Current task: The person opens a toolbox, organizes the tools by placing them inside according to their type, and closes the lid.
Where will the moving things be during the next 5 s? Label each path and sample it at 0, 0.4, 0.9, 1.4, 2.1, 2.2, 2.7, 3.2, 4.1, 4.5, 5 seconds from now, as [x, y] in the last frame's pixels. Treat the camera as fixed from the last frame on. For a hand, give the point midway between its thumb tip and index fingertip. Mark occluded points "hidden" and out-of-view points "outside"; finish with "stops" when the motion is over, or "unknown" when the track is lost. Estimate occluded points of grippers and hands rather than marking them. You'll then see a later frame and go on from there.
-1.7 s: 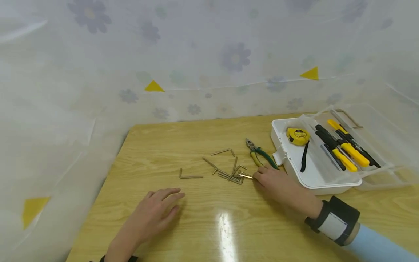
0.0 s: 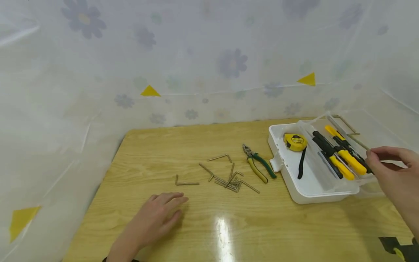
brass hex key: [359, 142] [371, 144] [373, 153] [365, 147] [354, 138] [354, 138] [361, 145] stops
left hand: [186, 207] [201, 207] [216, 210] [222, 212] [225, 213] [224, 213] [212, 208] [186, 203] [174, 199] [176, 197] [178, 184]
right hand: [369, 152] [385, 153] [384, 160] [375, 158] [367, 144] [366, 143] [344, 148] [265, 172] [257, 182] [258, 186] [264, 188]

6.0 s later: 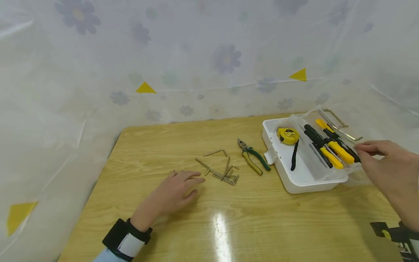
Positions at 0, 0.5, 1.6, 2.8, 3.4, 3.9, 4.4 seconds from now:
brass hex key: hidden hidden [227, 180] [231, 182] [241, 171] [248, 164] [289, 147]
brass hex key: hidden hidden [226, 182] [231, 187] [238, 189] stops
left hand: [202, 186] [214, 195] [180, 193] [177, 196] [177, 196] [179, 196] [195, 198]

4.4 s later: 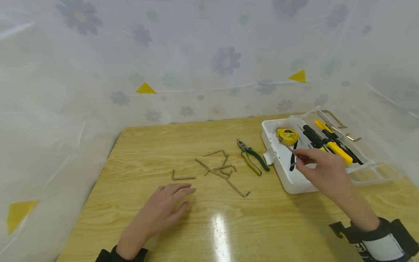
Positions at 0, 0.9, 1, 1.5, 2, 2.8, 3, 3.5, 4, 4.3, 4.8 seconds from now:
brass hex key: [287, 147] [367, 136] [366, 137] [351, 136] stops
brass hex key: [236, 189] [236, 189] [236, 189] [236, 189] [236, 189] [236, 189] [236, 189] [235, 188] [238, 184] [240, 182] [271, 171]
left hand: [194, 198] [217, 207] [216, 207] [214, 206] [210, 205] [189, 199] [184, 199] stops
right hand: [298, 157] [380, 143] [380, 145] [365, 139] [362, 137] [286, 158] [256, 182] [237, 193] [240, 189] [245, 184] [267, 171]

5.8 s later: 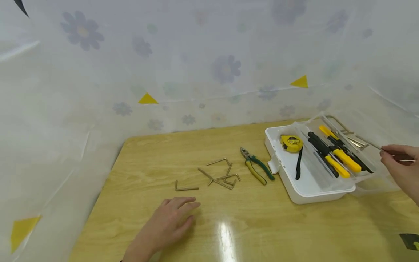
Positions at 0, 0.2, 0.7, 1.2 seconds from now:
brass hex key: [369, 143] [370, 141] [345, 124] [340, 129]
left hand: [199, 212] [199, 210] [216, 214] [220, 214]
right hand: [385, 150] [384, 148] [359, 128] [349, 130]

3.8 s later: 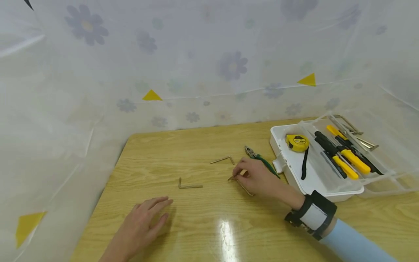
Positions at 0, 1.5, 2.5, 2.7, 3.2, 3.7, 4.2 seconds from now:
brass hex key: [235, 177] [254, 165] [281, 160] [298, 150] [351, 132] [365, 124] [349, 124]
left hand: [172, 208] [174, 209] [177, 207] [181, 206] [207, 207] [224, 215] [227, 217]
right hand: [236, 176] [260, 166] [294, 171] [310, 162] [364, 144] [373, 134] [359, 129]

